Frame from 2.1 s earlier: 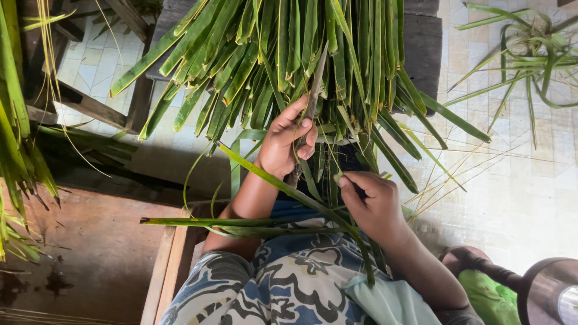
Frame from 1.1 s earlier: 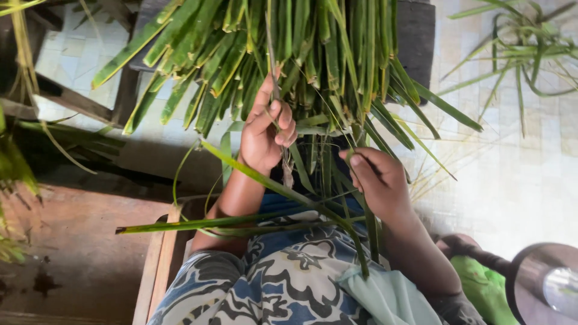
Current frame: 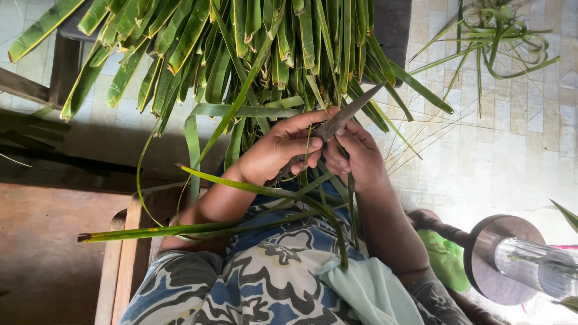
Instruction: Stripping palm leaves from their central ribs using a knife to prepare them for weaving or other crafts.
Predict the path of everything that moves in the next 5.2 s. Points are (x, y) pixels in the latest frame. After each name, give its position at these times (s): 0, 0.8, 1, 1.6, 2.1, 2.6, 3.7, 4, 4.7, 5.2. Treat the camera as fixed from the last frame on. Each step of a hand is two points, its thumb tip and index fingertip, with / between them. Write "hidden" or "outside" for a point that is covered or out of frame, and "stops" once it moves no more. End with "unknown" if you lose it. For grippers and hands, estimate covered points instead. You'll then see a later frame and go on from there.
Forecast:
knife with pointed steel blade: (327, 129) (297, 96) (291, 85) (248, 63) (332, 107) (304, 93) (283, 86) (281, 86) (268, 79) (311, 113)
green palm leaflet with thin rib: (336, 137) (330, 128) (331, 122) (345, 108) (334, 119) (335, 121) (346, 144) (350, 148) (363, 142) (336, 129)
left hand: (320, 141)/(335, 111) (295, 107)/(301, 76) (288, 97)/(294, 65) (246, 69)/(247, 43) (325, 118)/(339, 91) (298, 106)/(305, 80) (279, 95)/(289, 68) (275, 96)/(285, 70) (264, 92)/(270, 66) (308, 124)/(319, 90)
right hand: (337, 127)/(327, 134) (336, 131)/(325, 137) (339, 127)/(328, 133) (352, 111)/(342, 109) (335, 117)/(333, 111) (345, 126)/(340, 120) (353, 154)/(353, 146) (358, 161)/(356, 152) (365, 150)/(369, 146) (342, 130)/(340, 129)

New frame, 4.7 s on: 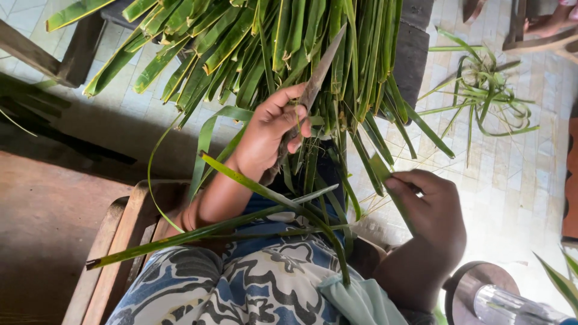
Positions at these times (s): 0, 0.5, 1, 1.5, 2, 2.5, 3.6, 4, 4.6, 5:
knife with pointed steel blade: (306, 99) (339, 137) (348, 147) (352, 166) (351, 170) (350, 158) (345, 129) (345, 158) (353, 158) (361, 166)
green palm leaflet with thin rib: (383, 173) (358, 156) (354, 141) (361, 155) (359, 156) (360, 154) (351, 147) (357, 152) (363, 152) (363, 155)
left hand: (301, 111)/(310, 88) (335, 147)/(350, 118) (341, 158)/(356, 135) (343, 176)/(364, 154) (343, 179)/(364, 155) (342, 167)/(361, 144) (336, 146)/(346, 117) (337, 169)/(359, 142) (343, 170)/(365, 142) (351, 177)/(369, 144)
right hand: (384, 181)/(387, 178) (364, 159)/(362, 157) (366, 155)/(363, 152) (366, 154)/(359, 156) (367, 159)/(358, 157) (362, 150)/(355, 164) (360, 153)/(369, 133) (366, 162)/(373, 144) (372, 157)/(360, 161) (376, 159)/(374, 152)

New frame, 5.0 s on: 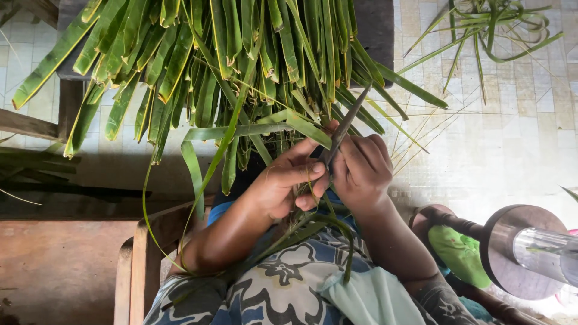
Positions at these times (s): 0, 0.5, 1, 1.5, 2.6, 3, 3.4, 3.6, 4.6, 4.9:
knife with pointed steel blade: (329, 153) (331, 152) (324, 141) (311, 121) (308, 128) (318, 144) (314, 131) (304, 124) (311, 144) (293, 128)
green palm leaflet with thin rib: (327, 142) (323, 141) (316, 133) (318, 139) (323, 135) (326, 134) (318, 138) (314, 139) (317, 141) (323, 140)
left hand: (320, 168)/(333, 127) (326, 165)/(332, 131) (316, 157)/(319, 125) (306, 139)/(308, 108) (297, 148)/(303, 105) (316, 156)/(324, 119) (311, 143)/(316, 110) (303, 136)/(306, 103) (308, 155)/(319, 118) (294, 138)/(299, 101)
right hand: (341, 142)/(337, 135) (344, 144)/(337, 146) (328, 142)/(326, 147) (319, 146)/(315, 136) (329, 140)/(329, 126) (331, 138)/(327, 130) (323, 140)/(325, 133) (320, 143)/(321, 137) (324, 143)/(326, 139) (330, 143)/(332, 134)

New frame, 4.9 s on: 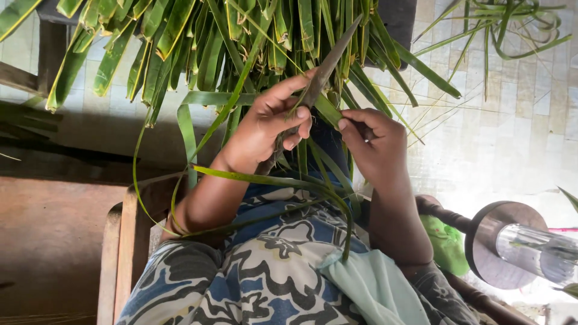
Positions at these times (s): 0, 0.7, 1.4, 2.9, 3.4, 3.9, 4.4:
knife with pointed steel blade: (306, 101) (339, 138) (334, 122) (330, 119) (334, 109) (329, 100) (313, 98)
left hand: (307, 113)/(316, 72) (332, 151)/(354, 110) (331, 136)/(346, 100) (318, 137)/(337, 97) (324, 128)/(337, 89) (317, 123)/(329, 81) (304, 120)/(318, 74)

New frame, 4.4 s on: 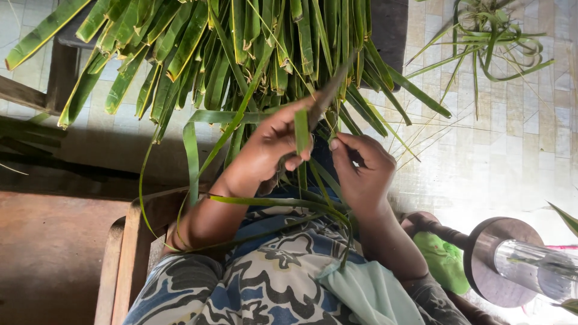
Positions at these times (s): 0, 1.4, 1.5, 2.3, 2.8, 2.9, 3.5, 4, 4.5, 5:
knife with pointed steel blade: (312, 117) (333, 147) (334, 149) (331, 140) (331, 125) (329, 123) (295, 106) (333, 138) (317, 120) (292, 108)
left hand: (304, 138)/(317, 96) (322, 162)/(342, 126) (324, 164)/(345, 126) (322, 154)/(336, 123) (325, 143)/(330, 108) (325, 141)/(329, 106) (296, 117)/(299, 81) (323, 154)/(333, 117) (314, 137)/(319, 101) (287, 123)/(296, 87)
right hand: (336, 140)/(338, 133) (340, 137)/(335, 144) (340, 136)/(335, 144) (340, 139)/(335, 148) (342, 138)/(336, 127) (342, 137)/(339, 123) (336, 146)/(330, 134) (346, 137)/(344, 121) (338, 138)/(337, 126) (338, 140)/(335, 129)

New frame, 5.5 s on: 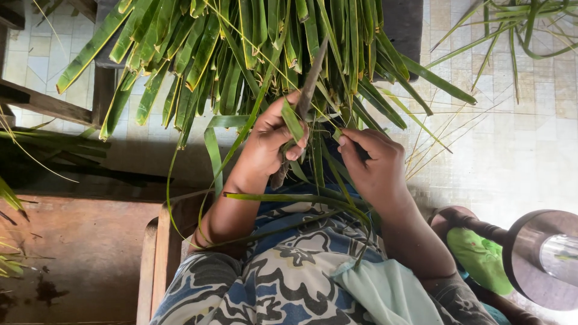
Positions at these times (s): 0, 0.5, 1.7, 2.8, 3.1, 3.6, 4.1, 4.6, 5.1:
knife with pointed steel blade: (301, 111) (333, 132) (337, 154) (312, 119) (339, 138) (323, 117) (338, 129) (296, 102) (270, 91)
green palm leaflet with thin rib: (338, 135) (341, 138) (340, 142) (340, 133) (344, 133) (338, 133) (346, 132) (352, 134) (372, 134)
left hand: (298, 125)/(304, 90) (321, 150)/(330, 115) (324, 167)/(339, 140) (312, 132)/(315, 95) (337, 154)/(344, 117) (324, 131)/(325, 98) (336, 145)/(341, 110) (298, 112)/(298, 78) (272, 100)/(263, 63)
right hand: (346, 136)/(343, 127) (349, 133)/(345, 125) (351, 142)/(346, 155) (347, 138)/(343, 129) (354, 133)/(349, 120) (345, 134)/(342, 128) (353, 130)/(349, 123) (353, 135)/(354, 133) (377, 134)/(375, 129)

